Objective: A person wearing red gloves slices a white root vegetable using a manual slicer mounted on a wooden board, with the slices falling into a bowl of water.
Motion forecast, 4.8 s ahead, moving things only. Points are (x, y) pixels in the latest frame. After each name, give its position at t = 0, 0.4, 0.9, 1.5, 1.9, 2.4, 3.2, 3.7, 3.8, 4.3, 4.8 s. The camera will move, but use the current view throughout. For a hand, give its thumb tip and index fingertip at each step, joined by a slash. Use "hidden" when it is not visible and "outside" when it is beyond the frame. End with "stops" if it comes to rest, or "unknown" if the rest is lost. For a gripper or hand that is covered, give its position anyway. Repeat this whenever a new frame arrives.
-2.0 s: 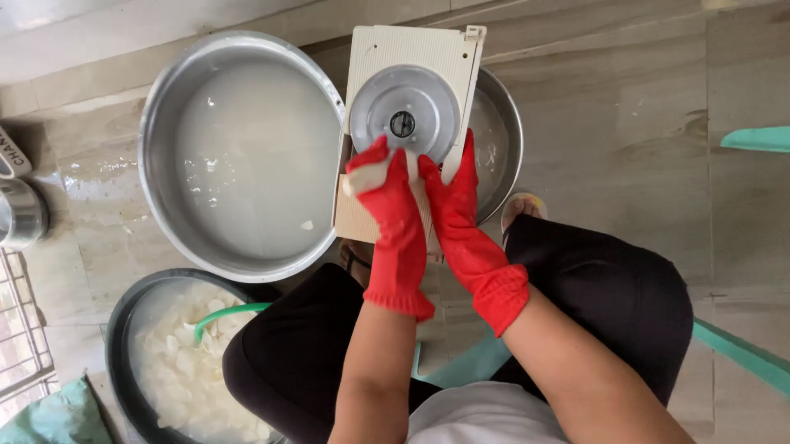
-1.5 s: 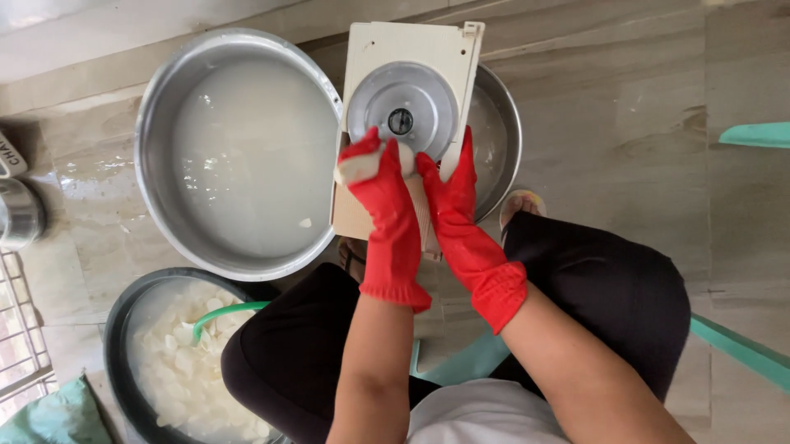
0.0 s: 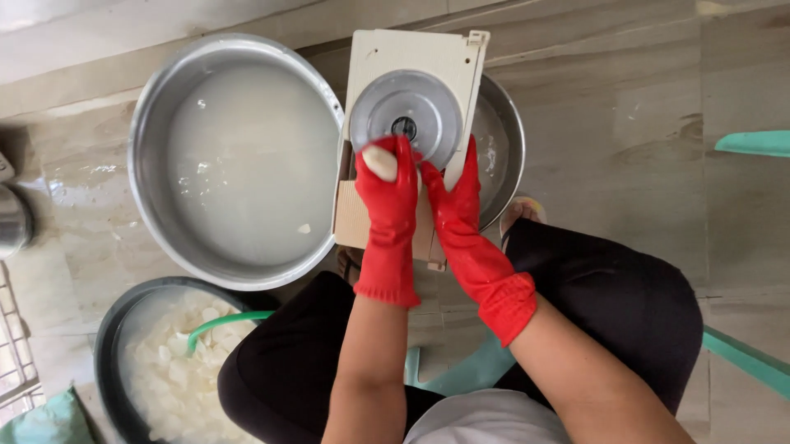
peeled white root vegetable: (384, 165) (372, 204) (379, 200) (375, 173) (371, 194) (369, 188) (372, 160) (372, 155) (367, 192) (372, 137) (364, 201)
left hand: (401, 141)/(408, 150) (387, 174)/(388, 177) (385, 171)/(388, 175) (383, 145)/(378, 151) (378, 164)/(375, 166) (376, 159)/(365, 162) (379, 128)/(373, 135) (375, 126)/(371, 132) (371, 161)/(365, 166) (370, 104)/(350, 102) (365, 170)/(337, 159)

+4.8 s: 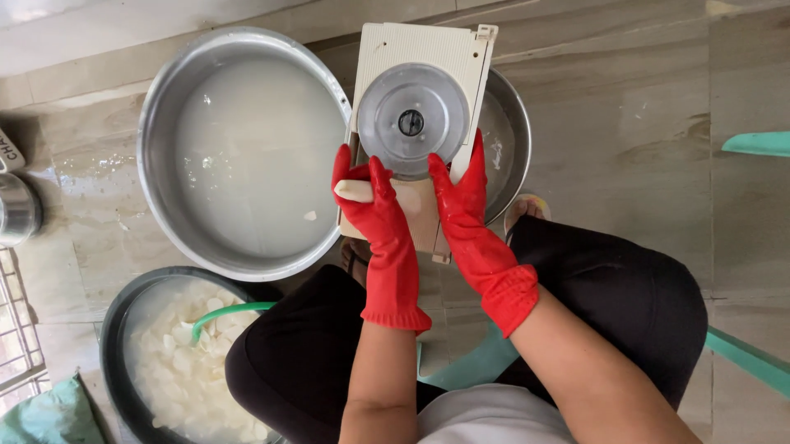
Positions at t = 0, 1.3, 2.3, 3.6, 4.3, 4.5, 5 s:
peeled white root vegetable: (370, 194) (372, 188) (367, 187) (382, 135) (374, 172) stops
left hand: (372, 162)/(344, 151) (373, 157)/(363, 159) (368, 155)/(356, 157) (377, 102)/(369, 104) (386, 144)/(345, 131) stops
right hand: (431, 153)/(479, 128) (434, 148)/(481, 126) (432, 151)/(480, 126) (436, 149)/(479, 129) (481, 131)/(474, 129) (476, 119)/(472, 118) (466, 121)/(473, 121)

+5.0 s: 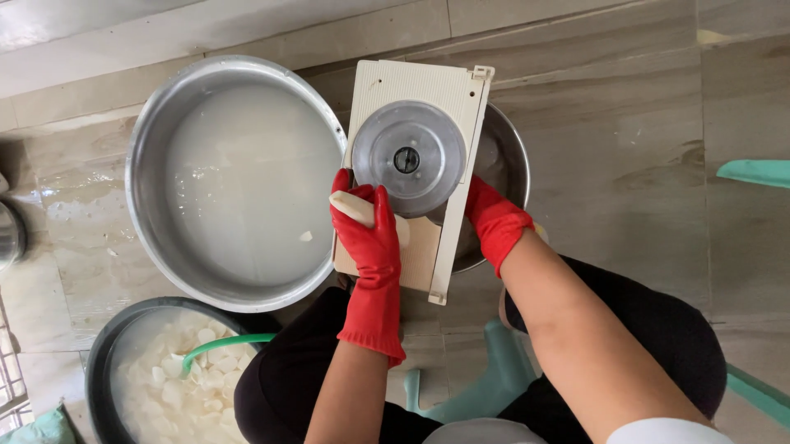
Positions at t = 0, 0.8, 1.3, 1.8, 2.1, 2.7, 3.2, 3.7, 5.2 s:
peeled white root vegetable: (365, 213) (368, 207) (374, 226) (385, 232) (387, 230) (390, 231) (406, 236) (414, 232) (411, 185)
handful of white vegetable slices: hidden (491, 169) (502, 174) (487, 184) (480, 183) hidden hidden hidden hidden
left hand: (379, 188)/(338, 174) (379, 187)/(344, 172) (354, 203)/(340, 191) (360, 237)/(340, 224) (388, 249)/(365, 229) (386, 256)/(372, 230) (406, 261)/(400, 245) (412, 254)/(407, 249) (413, 206)/(400, 195)
right hand: (459, 153)/(466, 151) (482, 168)/(511, 164) (494, 163)/(506, 157) (483, 178)/(505, 153) (484, 165)/(485, 155) (444, 195)/(483, 169) (433, 197)/(480, 177) (427, 186)/(477, 160) (431, 189)/(483, 163)

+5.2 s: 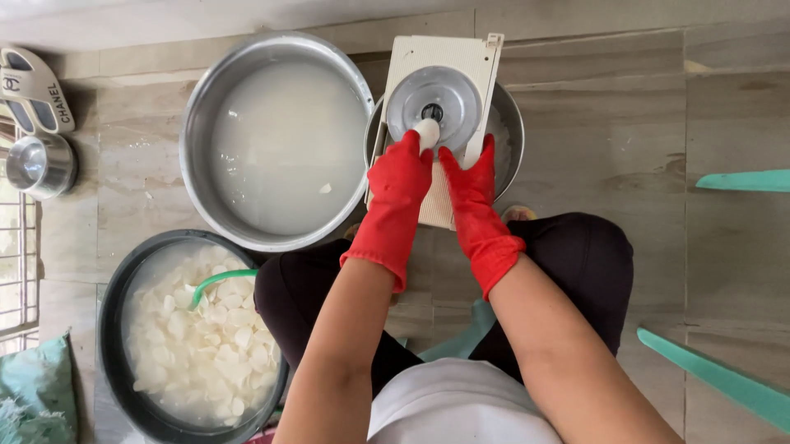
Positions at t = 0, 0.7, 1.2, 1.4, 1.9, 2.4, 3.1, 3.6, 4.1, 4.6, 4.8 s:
peeled white root vegetable: (425, 136) (420, 183) (419, 181) (424, 138) (424, 144) (424, 151) (426, 156) (428, 140) (428, 147) (432, 140) (427, 160)
left hand: (424, 153)/(414, 145) (418, 205)/(410, 191) (417, 200)/(410, 188) (426, 156)/(416, 146) (427, 162)/(416, 150) (426, 169)/(416, 158) (426, 175)/(418, 163) (431, 158)/(422, 151) (429, 167)/(421, 158) (436, 160)/(426, 148) (429, 180)/(421, 167)

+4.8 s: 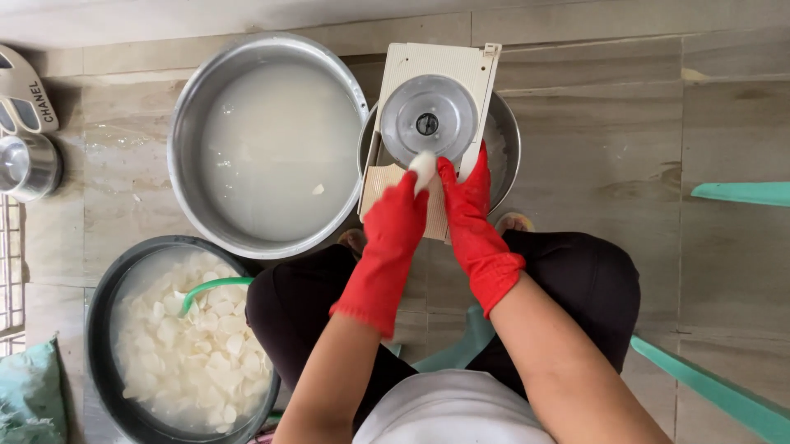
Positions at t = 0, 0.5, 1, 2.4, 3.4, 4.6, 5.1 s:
peeled white root vegetable: (421, 170) (417, 186) (419, 192) (418, 194) (419, 196) (430, 147) (431, 152)
left hand: (422, 191)/(414, 177) (416, 209)/(406, 191) (418, 216)/(407, 197) (416, 216)/(407, 199) (420, 221)/(408, 201) (434, 164)/(421, 147) (435, 166)/(421, 152)

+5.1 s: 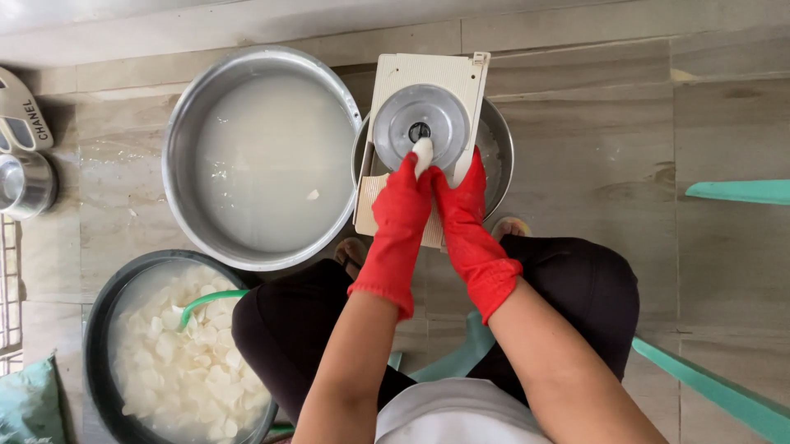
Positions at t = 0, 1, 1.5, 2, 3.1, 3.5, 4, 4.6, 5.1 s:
peeled white root vegetable: (422, 155) (418, 168) (411, 145) (412, 198) (420, 149) (419, 164) (419, 160) (423, 145) (422, 152)
left hand: (427, 169)/(412, 156) (420, 182)/(411, 168) (407, 141)/(407, 144) (412, 220)/(397, 206) (420, 170)/(407, 149) (418, 188)/(408, 165) (422, 185)/(409, 160) (425, 168)/(413, 142) (422, 176)/(413, 150)

